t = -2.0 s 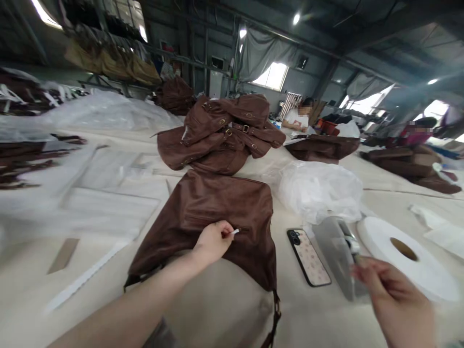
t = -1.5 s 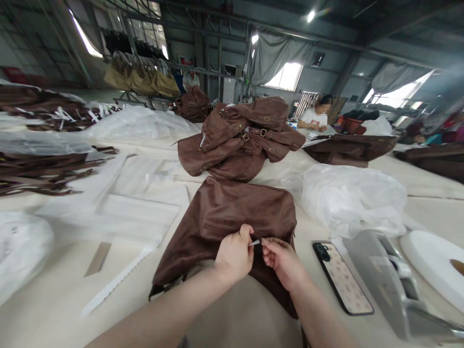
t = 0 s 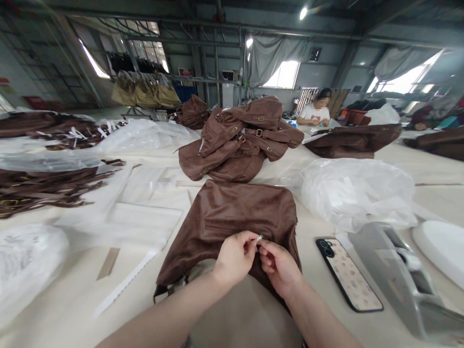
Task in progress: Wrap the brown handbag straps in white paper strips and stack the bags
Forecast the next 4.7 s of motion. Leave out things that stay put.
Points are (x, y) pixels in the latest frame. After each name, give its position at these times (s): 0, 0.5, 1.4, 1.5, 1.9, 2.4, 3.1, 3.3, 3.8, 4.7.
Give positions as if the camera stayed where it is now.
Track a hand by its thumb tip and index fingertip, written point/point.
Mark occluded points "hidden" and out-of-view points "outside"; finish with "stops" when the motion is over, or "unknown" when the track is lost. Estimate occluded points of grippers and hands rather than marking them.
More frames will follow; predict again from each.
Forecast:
short white paper wrap: (259, 238) (259, 238) (260, 240) (258, 240) (258, 240) (261, 245) (264, 244) (266, 244) (268, 240) hidden
left hand: (255, 243)/(260, 241) (255, 241)/(255, 252) (254, 244)/(261, 244) (253, 244)/(258, 239) (254, 242)/(259, 240) (249, 237)/(256, 237) (262, 237)/(260, 234) (265, 237)/(263, 233) (263, 238)/(263, 239) (260, 233)/(263, 227)
right hand: (261, 241)/(263, 249) (262, 242)/(263, 247) (263, 238)/(260, 246) (260, 240)/(261, 248) (258, 241)/(258, 248) (261, 251)/(260, 258) (270, 247)/(270, 251) (271, 247)/(270, 249) stops

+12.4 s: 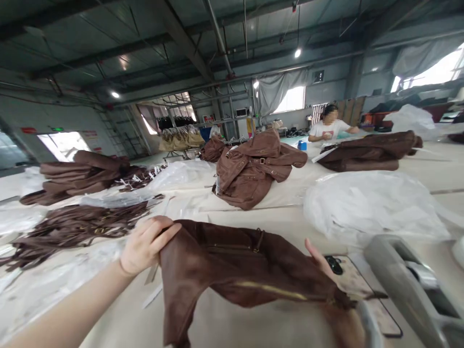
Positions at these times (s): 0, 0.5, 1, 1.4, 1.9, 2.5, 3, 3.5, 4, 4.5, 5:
brown leather handbag: (236, 263) (220, 278) (239, 251) (234, 244) (231, 246) stops
long white paper strip: hidden hidden hidden hidden (345, 214) (284, 228) (198, 292) (197, 329) outside outside outside
left hand: (170, 235)/(182, 227) (171, 261)/(176, 239) (219, 222)/(222, 218) (262, 250)/(257, 227) (255, 250)/(252, 228) (253, 254)/(246, 224) (220, 250)/(229, 267) (224, 273)/(223, 277) (230, 304)/(222, 308) (230, 310)/(222, 311) (230, 315)/(223, 318)
right hand: (303, 244)/(282, 257) (271, 274)/(270, 262) (292, 261)/(293, 248) (288, 259)/(289, 246) (337, 211)/(336, 211) (289, 238)/(288, 246) (266, 250)/(259, 231) (235, 279)/(235, 292) (252, 255)/(251, 257) (255, 254)/(255, 255) (247, 263)/(246, 266)

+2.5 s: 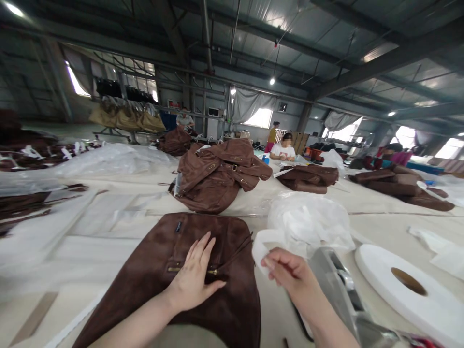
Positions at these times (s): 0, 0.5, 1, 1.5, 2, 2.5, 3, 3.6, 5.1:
long white paper strip: (262, 247) outside outside outside outside outside outside outside outside
left hand: (219, 276)/(217, 241) (187, 283)/(195, 305) (181, 312)/(176, 316) outside outside outside outside (196, 308)/(174, 337) (209, 273)/(197, 299)
right hand: (268, 260)/(264, 268) (239, 273)/(232, 250) (197, 318)/(193, 337) (221, 281)/(219, 283) (224, 278)/(223, 280) (214, 292)/(211, 295) (209, 295)/(205, 297) (190, 313)/(197, 328) (222, 284)/(212, 274)

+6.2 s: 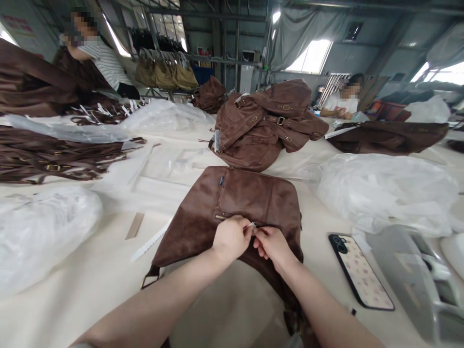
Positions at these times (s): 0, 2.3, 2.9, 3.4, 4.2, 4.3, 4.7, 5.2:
long white paper strip: (251, 226) (252, 229) (253, 230) (217, 270) (213, 273) (219, 272) (223, 288) (226, 286)
piece of clear tape: hidden hidden outside (381, 292) (255, 233) (255, 232) hidden hidden
left hand: (251, 228)/(251, 232) (247, 231)/(247, 241) (249, 234)/(249, 242) (247, 234)/(249, 245) (250, 235)/(247, 246) (251, 230)/(248, 244) (255, 236)/(252, 246) (257, 228)/(255, 244)
right hand: (254, 231)/(254, 240) outside outside unknown

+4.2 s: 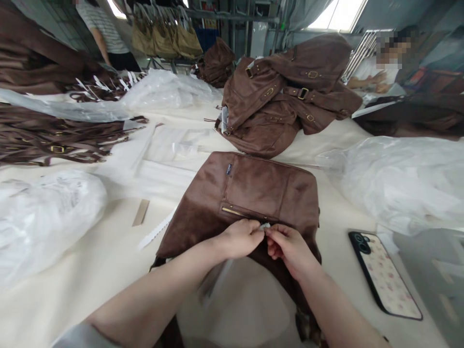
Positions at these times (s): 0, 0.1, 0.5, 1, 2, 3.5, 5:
long white paper strip: (221, 269) (227, 268) (232, 286) (236, 283) (274, 237) (267, 296) (283, 230)
left hand: (261, 230)/(258, 241) (263, 224)/(259, 239) (268, 232)/(265, 243) (270, 224)/(268, 242) (263, 248)/(267, 244) (272, 237)/(268, 246) (269, 267)/(294, 248)
right hand: (264, 228)/(269, 238) (264, 230)/(267, 239) (265, 236)/(264, 241) (266, 232)/(268, 245) (275, 232)/(278, 248) (283, 231)/(276, 244) (448, 202)/(442, 185)

